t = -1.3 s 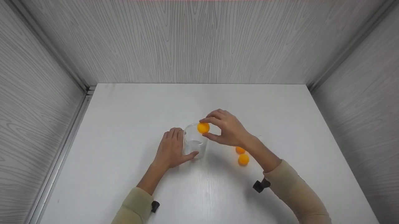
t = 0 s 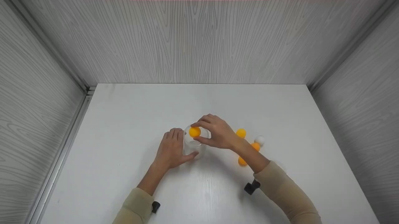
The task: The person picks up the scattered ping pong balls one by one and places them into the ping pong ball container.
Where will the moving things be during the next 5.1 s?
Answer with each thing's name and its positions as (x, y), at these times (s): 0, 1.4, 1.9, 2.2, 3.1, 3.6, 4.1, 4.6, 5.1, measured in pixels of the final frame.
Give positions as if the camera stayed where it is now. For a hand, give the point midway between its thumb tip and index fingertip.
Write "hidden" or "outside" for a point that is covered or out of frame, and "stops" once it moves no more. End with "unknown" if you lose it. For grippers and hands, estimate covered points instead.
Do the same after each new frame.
orange ping pong ball: (195, 132) (195, 143) stops
right hand: (191, 129) (190, 131) (190, 130) (190, 130) (201, 129) (211, 126) (217, 128) (223, 129) (230, 127)

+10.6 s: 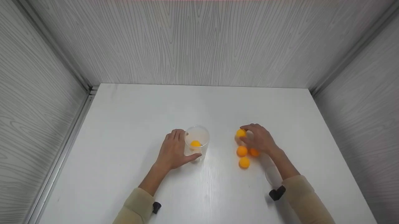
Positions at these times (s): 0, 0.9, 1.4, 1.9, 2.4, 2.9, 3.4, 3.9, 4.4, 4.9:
orange ping pong ball: (241, 134) (240, 130) (239, 129) (236, 129) (233, 128) (230, 128) (226, 127) (220, 127) (215, 128) (208, 129)
right hand: (238, 130) (236, 127) (235, 127) (233, 126) (230, 126) (227, 125) (223, 124) (217, 125) (212, 126) (205, 127)

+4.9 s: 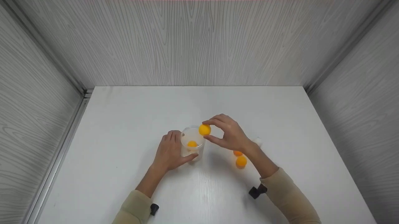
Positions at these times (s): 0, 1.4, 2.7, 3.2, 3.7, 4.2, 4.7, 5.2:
orange ping pong ball: (204, 129) (193, 134) (197, 149) stops
right hand: (201, 127) (190, 132) (187, 133) (188, 133) (193, 132) (203, 129) (209, 131) (215, 134)

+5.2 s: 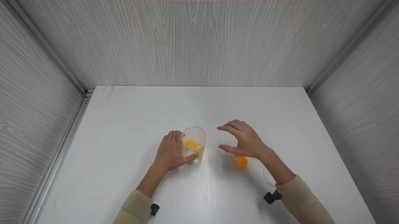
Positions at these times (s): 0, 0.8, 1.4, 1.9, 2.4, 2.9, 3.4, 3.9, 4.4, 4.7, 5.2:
right hand: (216, 134) (229, 138) (232, 142) (235, 145) (237, 145) (237, 145) (236, 145) stops

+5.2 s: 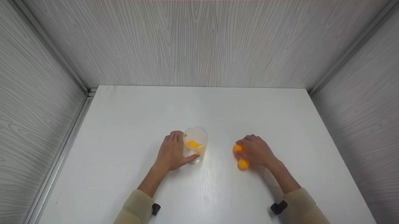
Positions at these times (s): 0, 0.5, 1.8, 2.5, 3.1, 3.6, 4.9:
orange ping pong ball: (238, 149) (237, 147) (234, 144) (231, 143) (227, 141) (223, 139) (210, 135)
right hand: (235, 145) (234, 144) (229, 142) (227, 140) (222, 138) (219, 137) (206, 132)

